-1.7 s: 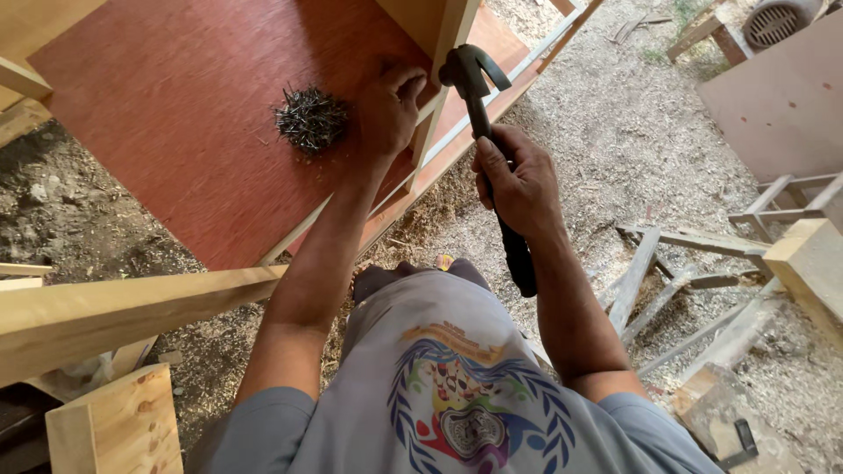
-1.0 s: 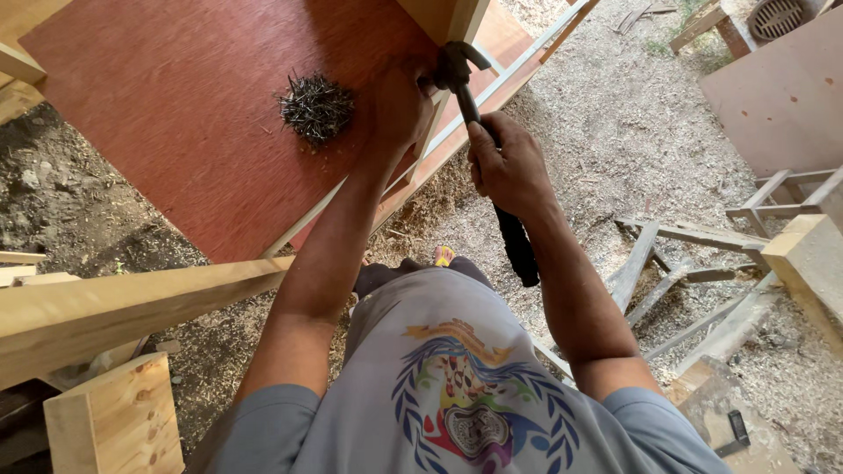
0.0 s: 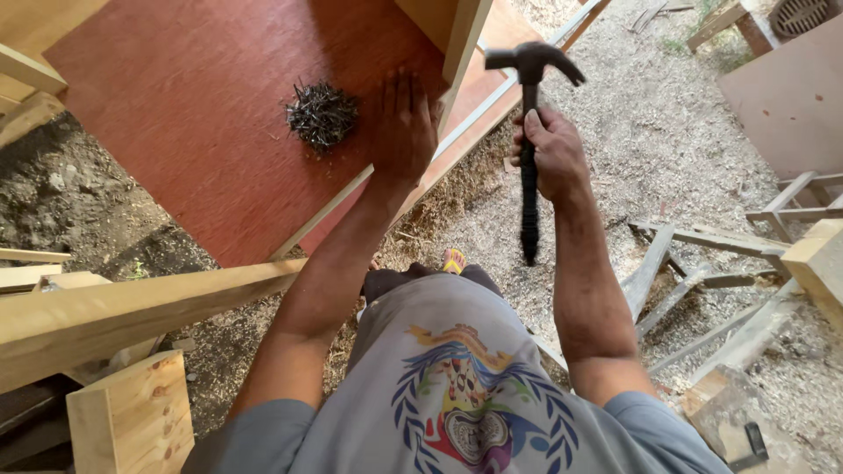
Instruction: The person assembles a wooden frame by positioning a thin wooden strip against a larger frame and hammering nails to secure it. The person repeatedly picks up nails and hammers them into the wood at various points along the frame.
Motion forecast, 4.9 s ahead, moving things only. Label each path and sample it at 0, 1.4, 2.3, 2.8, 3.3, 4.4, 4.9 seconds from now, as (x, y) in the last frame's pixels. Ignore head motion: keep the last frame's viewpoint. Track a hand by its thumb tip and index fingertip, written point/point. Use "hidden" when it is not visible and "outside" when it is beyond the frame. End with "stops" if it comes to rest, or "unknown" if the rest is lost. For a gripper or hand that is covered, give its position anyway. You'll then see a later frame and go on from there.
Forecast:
black claw hammer: (529, 132) (500, 116) (454, 137) (500, 150) (485, 115) (490, 112) (484, 119)
right hand: (531, 112)/(515, 123) (490, 113)/(496, 112) (443, 122)/(437, 140) (483, 141)/(480, 129) (470, 70)/(472, 107) (478, 70)/(469, 88) (465, 78)/(462, 107)

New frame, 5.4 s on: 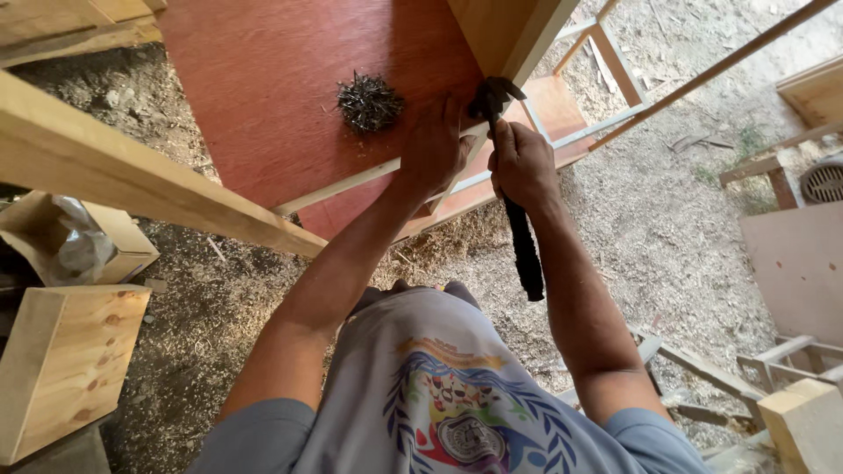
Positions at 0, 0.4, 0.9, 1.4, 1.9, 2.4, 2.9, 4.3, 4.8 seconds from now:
black claw hammer: (504, 161) (483, 174) (477, 172) (464, 170) (435, 195) (458, 184) (448, 177) (452, 162) (459, 144)
left hand: (473, 135)/(457, 99) (377, 72)/(368, 66) (354, 41)/(357, 54) (309, 138)/(311, 137) (358, 153)/(358, 154) (376, 148)/(376, 151) (376, 151)/(378, 155) (369, 161)/(361, 155) (368, 160)/(360, 153)
right hand: (497, 127)/(489, 146) (478, 145)/(479, 130) (479, 142)/(466, 131) (448, 165)/(444, 157) (422, 189)/(413, 181) (445, 175)/(436, 167) (436, 172)/(428, 163) (451, 162)/(438, 163) (458, 157)/(446, 157)

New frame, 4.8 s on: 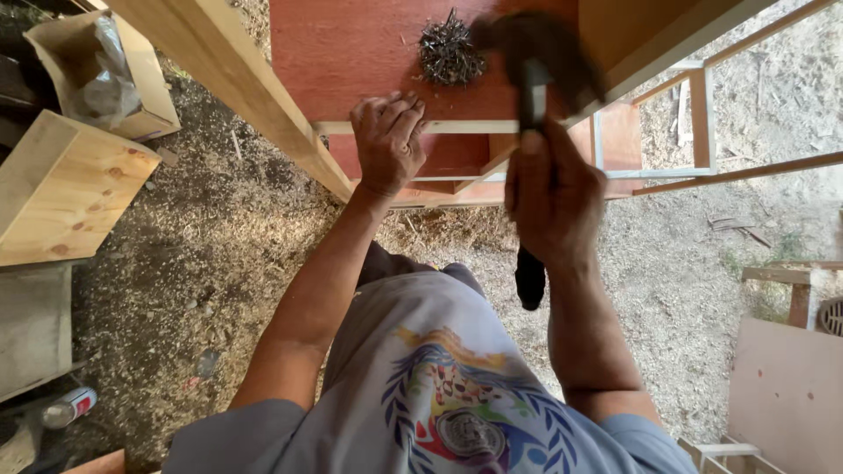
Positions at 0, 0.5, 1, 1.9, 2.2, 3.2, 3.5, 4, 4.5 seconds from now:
black claw hammer: (532, 134) (517, 144) (551, 154) (508, 178) (500, 185) (288, 215) (239, 197) (256, 132) (228, 151)
left hand: (426, 115)/(421, 104) (425, 118)/(421, 108) (445, 98)/(433, 81) (447, 45)/(445, 47) (427, 16)/(424, 10) (193, 115)/(195, 122) (175, 97)/(177, 103) (274, 62)/(273, 56) (338, 130)/(336, 135)
right hand: (526, 147)/(512, 143) (503, 151)/(493, 144) (539, 135)/(528, 153) (499, 159)/(498, 155) (488, 167)/(485, 160) (265, 206)/(275, 197) (216, 181)/(232, 176) (246, 117)/(262, 112) (224, 137)/(253, 145)

